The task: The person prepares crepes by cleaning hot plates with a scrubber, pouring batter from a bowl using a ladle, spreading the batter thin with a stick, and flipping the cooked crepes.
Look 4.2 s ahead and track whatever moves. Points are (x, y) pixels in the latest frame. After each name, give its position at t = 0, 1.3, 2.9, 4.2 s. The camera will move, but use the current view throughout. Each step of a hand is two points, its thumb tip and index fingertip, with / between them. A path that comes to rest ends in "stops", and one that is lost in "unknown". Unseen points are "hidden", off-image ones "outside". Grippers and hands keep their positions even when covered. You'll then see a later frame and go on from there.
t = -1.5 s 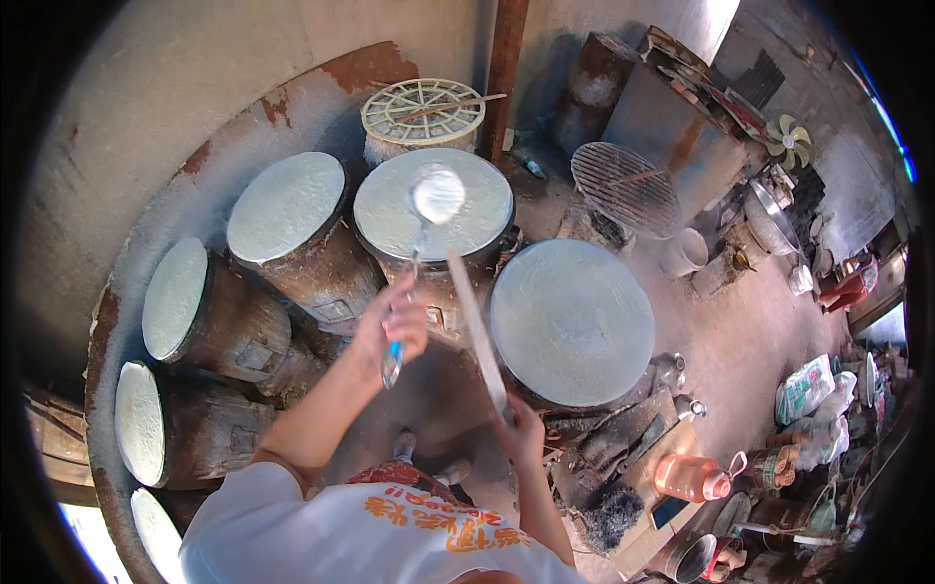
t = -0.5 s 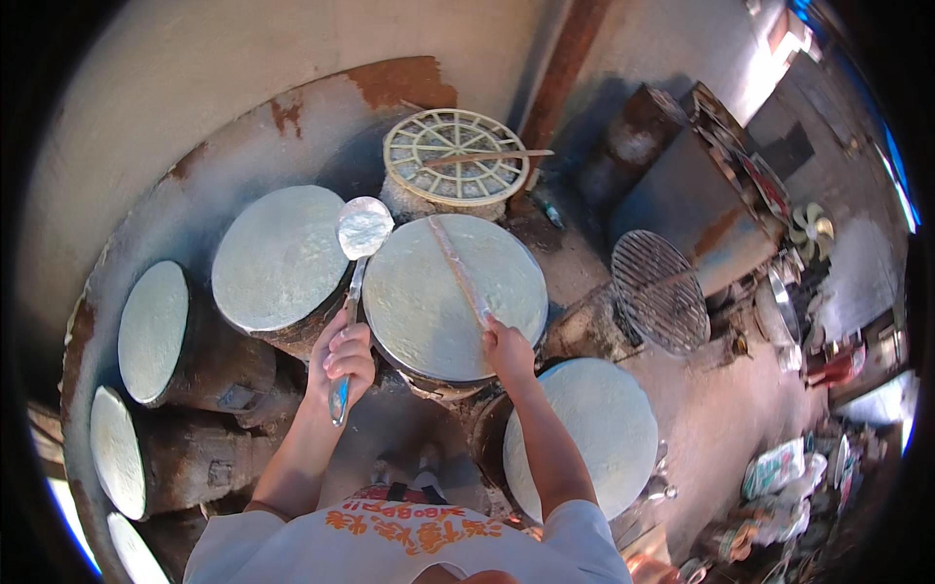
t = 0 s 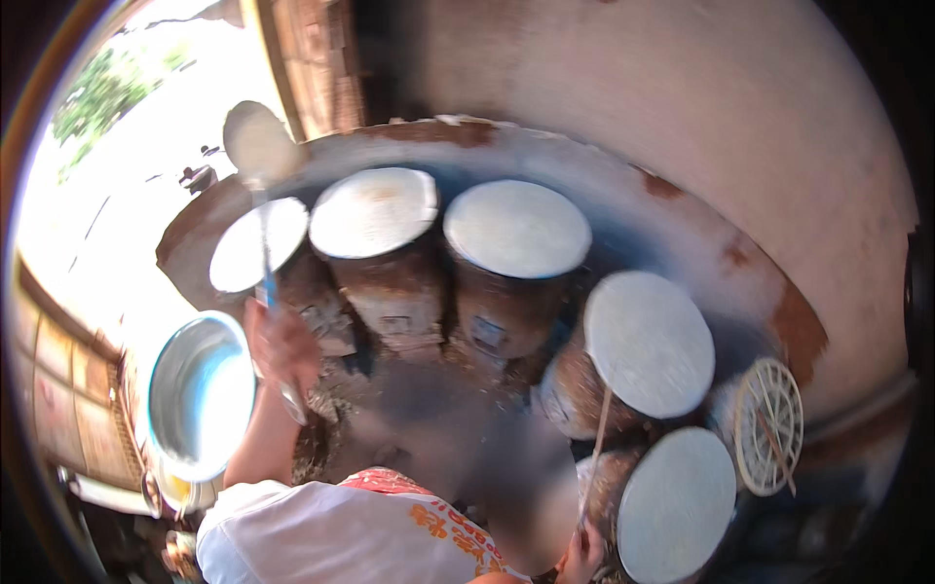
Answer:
metal ladle with blue handle: (264, 234) (252, 369) hidden hidden
long flat wooden spreading stick: (596, 456) (265, 194) (409, 164) (548, 164)
large thin round crepe: (259, 244) (263, 256) (373, 212) (432, 179)
left hand: (253, 302)/(262, 329) (224, 254)/(221, 250) (351, 193)/(350, 194) (384, 144)/(392, 123)
right hand: (561, 525)/(567, 512) (298, 214)/(302, 207) (428, 200)/(437, 195) (497, 261)/(508, 264)

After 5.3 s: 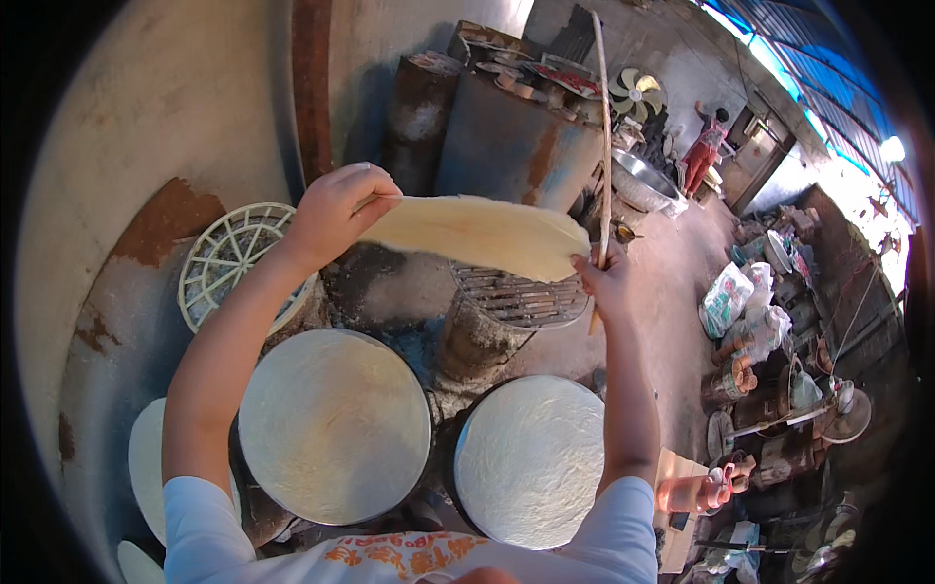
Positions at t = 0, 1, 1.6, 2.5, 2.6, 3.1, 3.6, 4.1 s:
long flat wooden spreading stick: (605, 168) (608, 260) (476, 413) (324, 284) (308, 291) (420, 265) (535, 191) (594, 296)
large thin round crepe: (475, 234) (525, 256) (493, 273) (493, 273) (493, 273) (493, 273) (493, 273) hidden
large thin round crepe: (335, 425) (335, 425) (335, 425) (328, 425) (325, 426) (317, 420) (394, 278) (521, 268)
left hand: (396, 202)/(388, 198) (469, 300)/(476, 292) (211, 383)/(209, 369) (221, 423)/(218, 411) (233, 410)/(228, 394) (223, 418)/(220, 420) (341, 204)/(333, 200) (471, 283)/(469, 283)
right hand: (576, 259)/(588, 260) (585, 305)/(582, 298) (543, 457)/(545, 437) (385, 373)/(387, 363) (382, 383)/(387, 371) (417, 408)/(431, 404) (518, 258)/(520, 256) (580, 304)/(574, 293)

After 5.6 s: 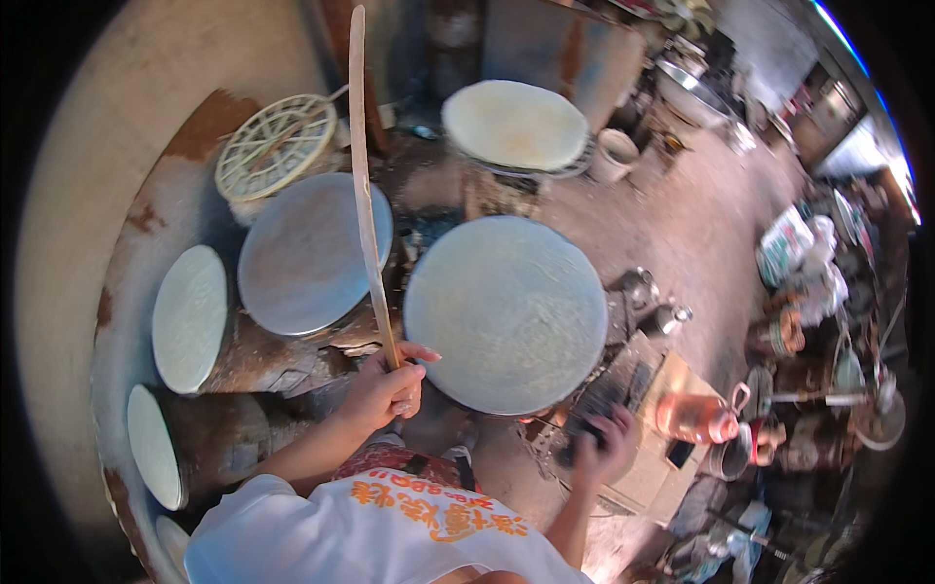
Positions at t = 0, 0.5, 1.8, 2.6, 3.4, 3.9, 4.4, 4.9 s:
long flat wooden spreading stick: (362, 204) (142, 294) (126, 344) hidden hidden hidden hidden hidden
dark steel wool scrubber: (587, 435) (372, 247) (286, 256) (190, 535) (197, 567) outside outside outside
left hand: (420, 371)/(432, 359) (232, 384)/(234, 370) (204, 392)/(204, 383) outside outside outside outside outside
right hand: (586, 435)/(591, 422) (369, 254)/(381, 236) (297, 256)/(288, 250) (188, 534)/(184, 534) (204, 570)/(204, 574) outside outside outside

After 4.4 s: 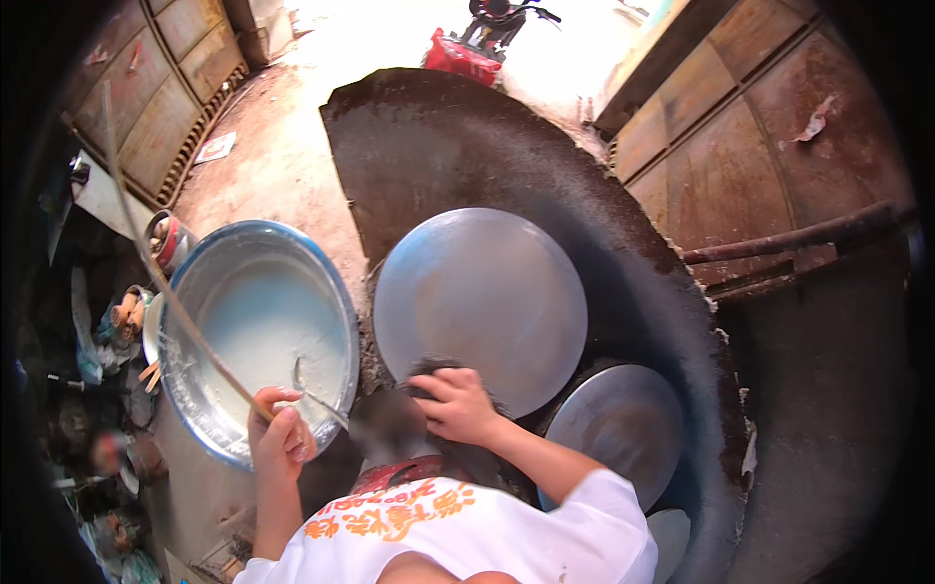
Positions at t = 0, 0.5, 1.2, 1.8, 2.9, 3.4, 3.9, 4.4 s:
metal ladle with blue handle: (314, 397) (314, 397) hidden hidden (307, 403) (284, 360) (306, 375) (107, 395)
long flat wooden spreading stick: (158, 277) (226, 238) (471, 554) outside (341, 426) (323, 395) (323, 420) (232, 464)
dark steel wool scrubber: (438, 385) (444, 387) outside outside hidden hidden hidden hidden
left hand: (290, 406)/(291, 394) (317, 403)/(322, 391) (349, 556)/(360, 556) outside (350, 432)/(342, 412) (289, 380)/(291, 359) (323, 385)/(322, 373) (135, 395)/(140, 438)
right hand: (427, 403)/(427, 387) (439, 386)/(442, 377) outside outside (386, 475)/(384, 458) (359, 426)/(360, 422) (337, 451)/(340, 440) (260, 517)/(247, 479)

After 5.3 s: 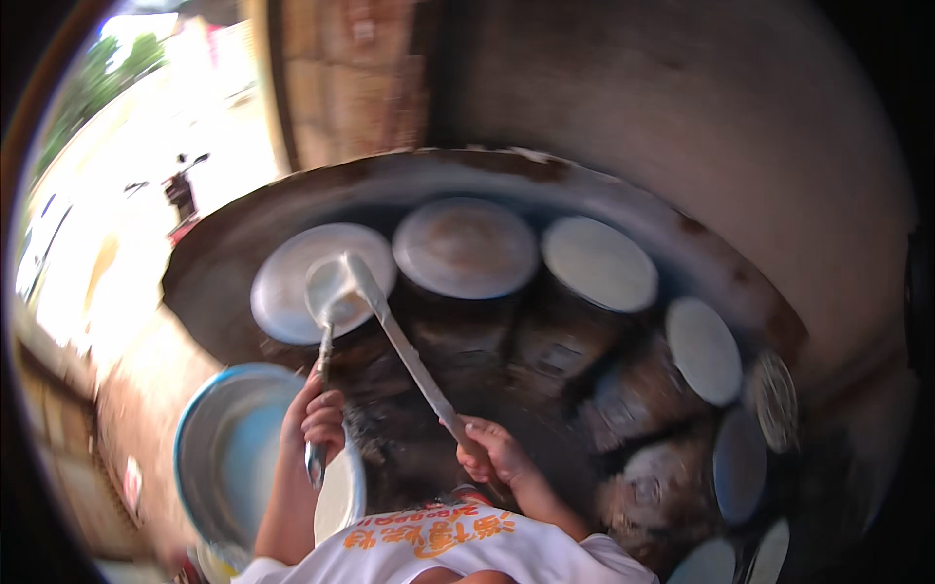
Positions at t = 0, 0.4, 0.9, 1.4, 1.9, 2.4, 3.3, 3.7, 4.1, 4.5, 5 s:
metal ladle with blue handle: (326, 336) (645, 241) (541, 213) (495, 219) (464, 220) (438, 227) (441, 223) (427, 234) (416, 255) (416, 264) (450, 300)
long flat wooden spreading stick: (408, 358) (593, 340) (546, 286) (530, 246) (525, 250) (515, 232) (486, 220) (490, 218) (478, 225) (473, 239) (495, 258)
left hand: (322, 371)/(323, 373) (623, 252)/(627, 256) (530, 219)/(530, 230) (499, 234)/(494, 225) (455, 248)/(455, 228) (441, 261)/(433, 242) (464, 254)/(443, 245) (458, 262)/(426, 257) (451, 282)/(417, 277) (450, 294)/(416, 287) (481, 329)/(451, 318)
right hand: (473, 424)/(451, 417) (594, 416)/(608, 399) (546, 324)/(548, 307) (532, 294)/(536, 277) (527, 298)/(528, 281) (535, 278)/(531, 262) (524, 249)/(513, 239) (526, 241)/(515, 234) (523, 239)/(510, 235) (523, 244)/(509, 240) (552, 260)/(538, 254)

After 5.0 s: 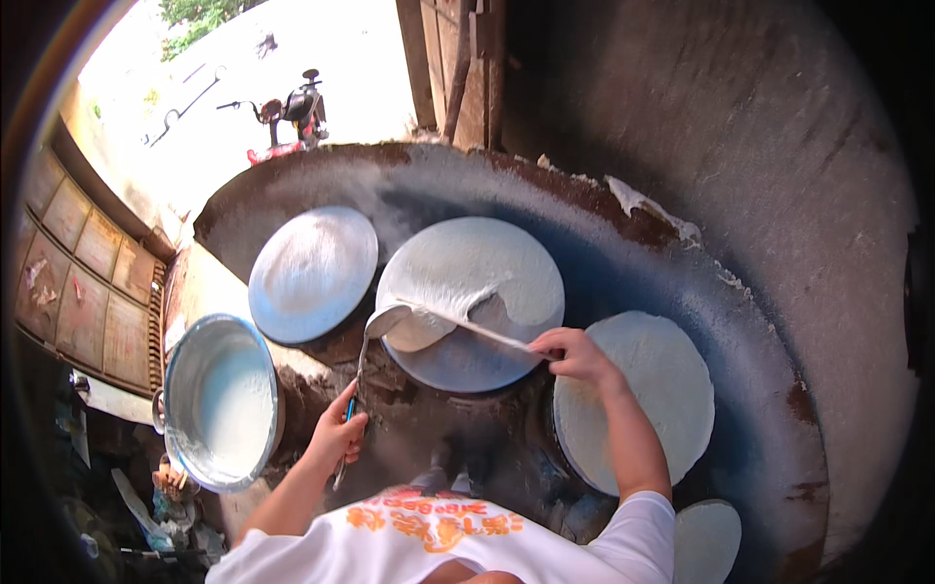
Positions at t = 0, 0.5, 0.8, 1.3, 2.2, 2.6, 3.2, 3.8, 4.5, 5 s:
metal ladle with blue handle: (362, 365) (324, 288) (266, 293) (256, 294) (394, 252) (447, 288) (442, 332) (278, 238) (323, 247) (303, 235)
long flat wooden spreading stick: (475, 327) (456, 351) (400, 361) (417, 385) (520, 342) (537, 345) (473, 372) (473, 345) (357, 291) (362, 262)
left hand: (368, 418)/(360, 382) (314, 376)/(319, 333) (259, 360)/(271, 318) (249, 365)/(259, 324) (272, 438)/(356, 398) (428, 302)/(434, 298) (449, 341)/(435, 358) (277, 240)/(263, 261) (319, 256)/(314, 265) (302, 265)/(304, 246)
right hand: (557, 362)/(539, 347) (444, 413)/(452, 396) (384, 388)/(399, 379) (412, 426)/(423, 414) (514, 401)/(523, 383) (535, 410)/(545, 396) (459, 409)/(469, 397) (447, 418)/(460, 406) (357, 332)/(360, 314) (358, 327)/(358, 309)

